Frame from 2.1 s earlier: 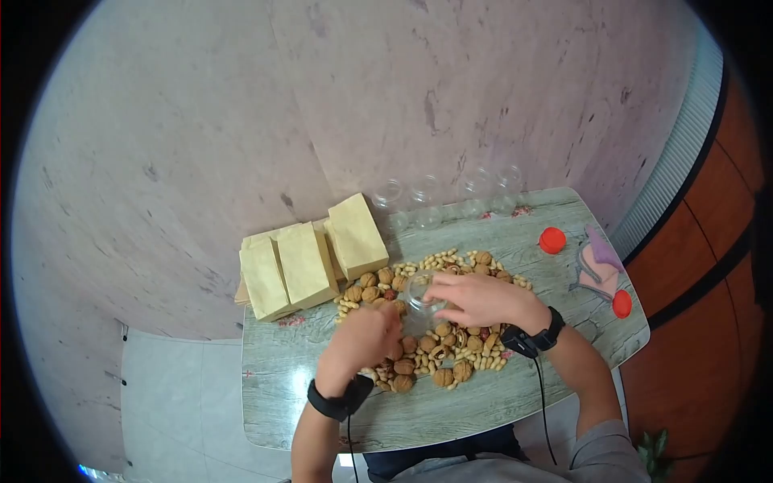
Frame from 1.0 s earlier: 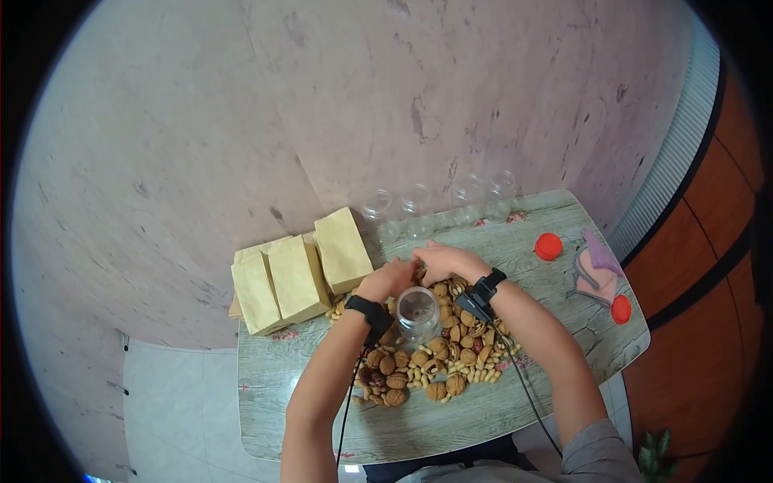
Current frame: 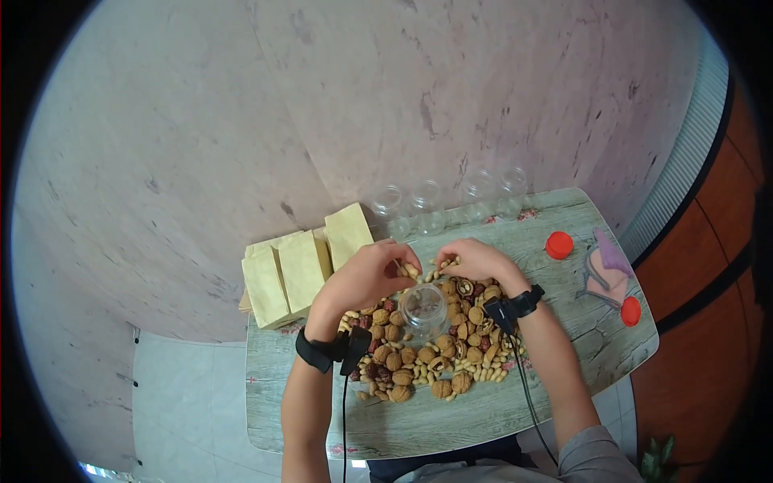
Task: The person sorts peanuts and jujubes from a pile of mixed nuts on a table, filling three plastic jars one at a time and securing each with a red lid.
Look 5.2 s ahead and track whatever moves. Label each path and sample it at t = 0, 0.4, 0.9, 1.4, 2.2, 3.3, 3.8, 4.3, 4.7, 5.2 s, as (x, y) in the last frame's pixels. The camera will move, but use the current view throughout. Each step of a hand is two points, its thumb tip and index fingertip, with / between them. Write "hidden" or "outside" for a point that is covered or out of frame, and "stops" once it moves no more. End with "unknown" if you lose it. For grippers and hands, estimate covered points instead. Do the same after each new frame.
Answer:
handful of peanuts: (408, 269) (420, 293) hidden hidden hidden hidden hidden hidden hidden hidden
handful of peanuts: (447, 261) (447, 250) (429, 276) hidden hidden hidden hidden hidden hidden hidden
handful of peanuts: hidden hidden hidden hidden (468, 268) (449, 270) (428, 299) hidden hidden hidden
left hand: (410, 281)/(413, 266) (422, 305)/(428, 291) (395, 276)/(396, 268) (428, 287)/(441, 259) (421, 298)/(426, 284) (404, 295)/(412, 278) (387, 296)/(396, 281) (393, 305)/(398, 288) (385, 297)/(385, 295) (372, 286)/(377, 278)
right hand: (444, 271)/(440, 265) (440, 261)/(437, 255) (424, 290)/(415, 277) (438, 255)/(434, 248) (475, 278)/(463, 266) (450, 282)/(444, 270) (427, 313)/(416, 305) (477, 281)/(466, 264) (475, 295)/(461, 278) (477, 280)/(468, 274)

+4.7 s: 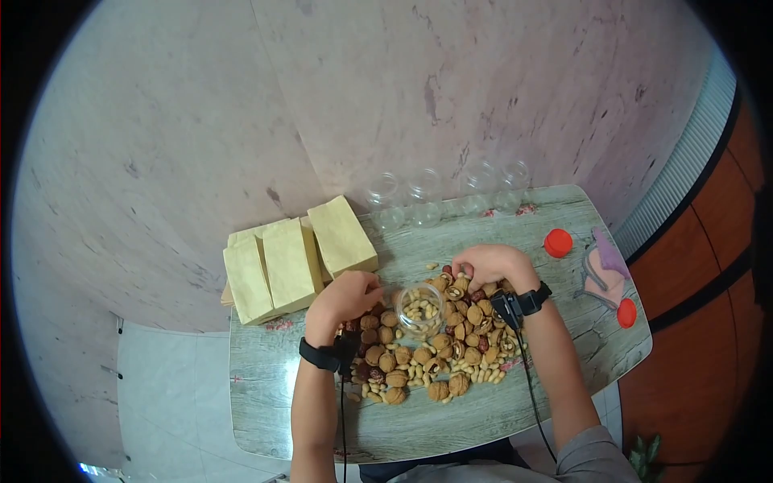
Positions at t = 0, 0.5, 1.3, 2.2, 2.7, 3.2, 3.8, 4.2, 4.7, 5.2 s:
handful of peanuts: (466, 270) (469, 263) (434, 263) (425, 264) (417, 271) (410, 278) (419, 289) hidden hidden hidden
left hand: (378, 293)/(378, 291) (364, 280)/(369, 272) (370, 299)/(381, 291) (370, 303)/(381, 291) (395, 303)/(409, 291) (329, 289)/(329, 277) (308, 306)/(307, 299) (331, 334)/(314, 303) (324, 330)/(328, 325) (321, 328)/(325, 321)
right hand: (473, 292)/(458, 273) (475, 277)/(466, 269) (444, 265)/(431, 261) (427, 278)/(422, 263) (417, 288)/(406, 273) (414, 294)/(408, 285) (418, 301)/(409, 291) (417, 330)/(407, 316) (363, 367)/(352, 359) (339, 349)/(328, 342)

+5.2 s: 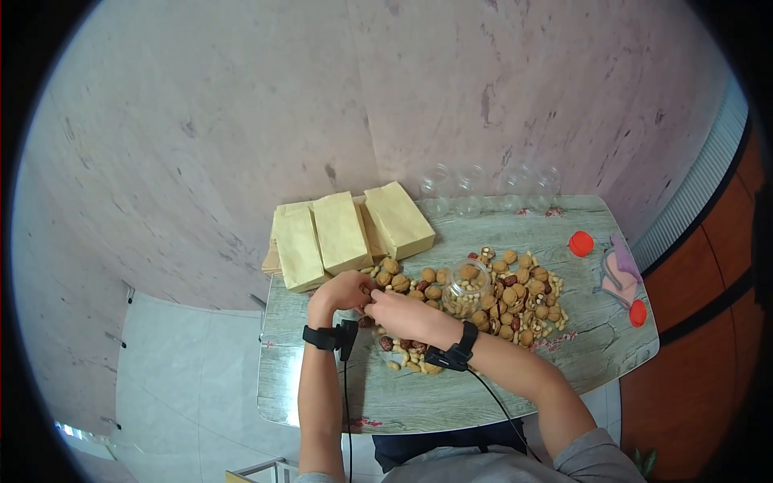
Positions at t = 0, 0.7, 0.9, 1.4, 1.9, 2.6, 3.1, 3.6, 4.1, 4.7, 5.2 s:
handful of peanuts: hidden (360, 286) (377, 282) (469, 269) hidden hidden hidden hidden hidden hidden hidden
handful of peanuts: hidden hidden hidden hidden hidden hidden (487, 275) (478, 251) (469, 265) hidden hidden
left hand: (366, 299)/(369, 293) (361, 296)/(367, 292) (389, 293)/(390, 284) (473, 278)/(475, 267) (472, 275)/(479, 261) (407, 268)/(406, 256) (387, 302)/(372, 288) (389, 315)/(382, 295) (375, 309)/(379, 300) (391, 280)/(392, 271) (479, 281)/(485, 268)
right hand: (383, 318)/(372, 312) (461, 273)/(452, 259) (477, 276)/(468, 264) (508, 263)/(503, 241) (504, 262)/(494, 256) (494, 281)/(475, 269) (498, 282)/(487, 270) (480, 257)/(477, 247) (472, 270)/(466, 261) (478, 272)/(470, 257) (507, 279)/(505, 261)

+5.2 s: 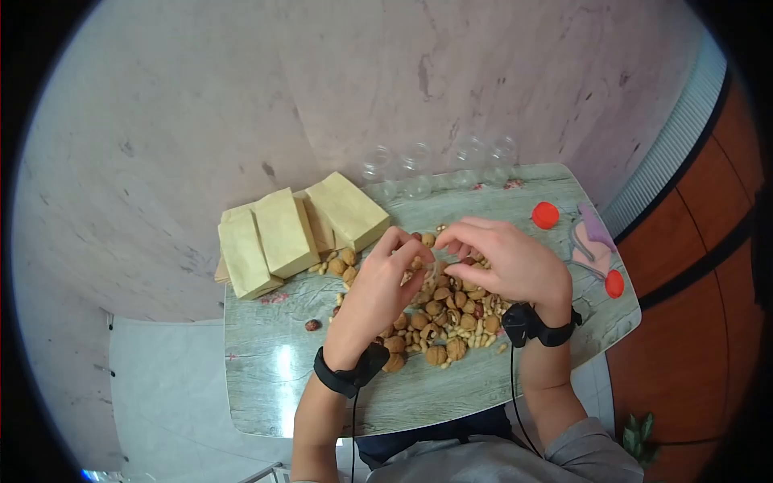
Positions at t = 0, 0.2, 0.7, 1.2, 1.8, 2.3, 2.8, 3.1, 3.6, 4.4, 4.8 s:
handful of peanuts: hidden hidden hidden hidden hidden hidden hidden hidden (478, 340) (490, 314) (433, 247)
whole walnut: (436, 355) (436, 355) (436, 355) (436, 355) (436, 355) (429, 354) (419, 347) stops
left hand: (423, 273)/(428, 258) (423, 274)/(430, 260) (426, 276)/(434, 262) (457, 351)/(471, 336) (381, 314)/(383, 292) (449, 374)/(449, 368) (445, 356)/(441, 337) (450, 351)/(445, 333) (450, 351)/(447, 335) (413, 278)/(410, 252) (339, 275)/(325, 253)
right hand: (452, 270)/(448, 250) (482, 313)/(476, 296) (490, 363)/(486, 334) (486, 346)/(480, 324) (477, 353)/(469, 328) (476, 354)/(466, 328) (472, 357)/(464, 322) (471, 351)/(463, 322) (476, 351)/(468, 327) (478, 317)/(477, 310) (428, 251)/(430, 241)

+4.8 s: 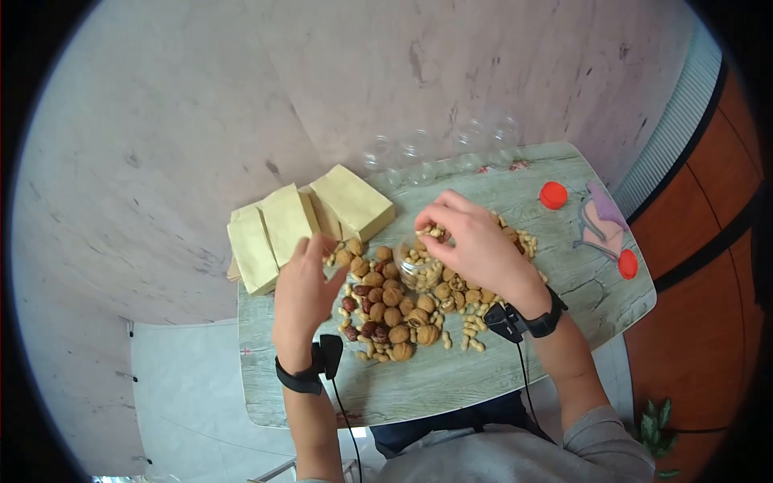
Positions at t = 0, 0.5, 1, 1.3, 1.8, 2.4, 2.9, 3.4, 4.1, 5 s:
left hand: (342, 265)/(327, 244) (359, 305)/(358, 276) (359, 304)/(357, 276) (351, 296)/(350, 283) (343, 286)/(339, 281) (421, 251)/(423, 242) (339, 286)/(336, 268) (359, 328)/(354, 302) (352, 326)/(352, 315) (418, 251)/(418, 229)
right hand: (427, 236)/(428, 226) (411, 253)/(413, 239) (391, 357)/(381, 348) (380, 365)/(366, 357) (374, 366)/(366, 363) (373, 363)/(363, 359) (429, 268)/(407, 262) (430, 250)/(413, 239) (490, 351)/(475, 334) (480, 337)/(465, 322)

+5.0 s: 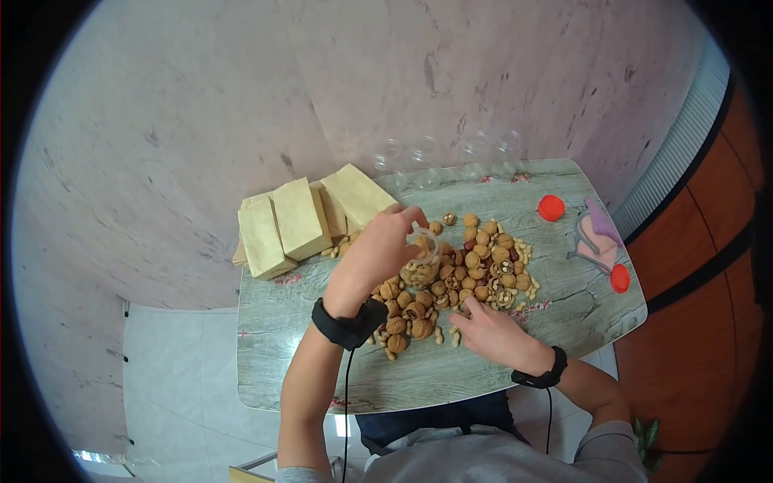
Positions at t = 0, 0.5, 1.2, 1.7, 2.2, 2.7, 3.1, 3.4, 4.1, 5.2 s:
handful of peanuts: hidden hidden hidden hidden hidden (363, 334) (351, 297) (411, 239) hidden hidden
handful of peanuts: hidden hidden (459, 332) (458, 332) (456, 332) (461, 322) (462, 322) (461, 320) (466, 301) hidden
left hand: (418, 246)/(419, 226) (358, 316)/(349, 288) (370, 351)/(368, 331) (389, 349)/(379, 317) (375, 347)/(367, 326) (367, 340)/(363, 326) (363, 305)/(357, 290) (415, 244)/(409, 229) (409, 240)/(407, 224) (355, 311)/(352, 296)
right hand: (471, 335)/(458, 319) (468, 333)/(455, 314) (458, 341)/(456, 325) (456, 347)/(453, 319) (462, 339)/(455, 323) (469, 332)/(462, 318) (471, 332)/(465, 319) (472, 331)/(465, 319) (468, 307)/(462, 298) (456, 292)/(451, 285)

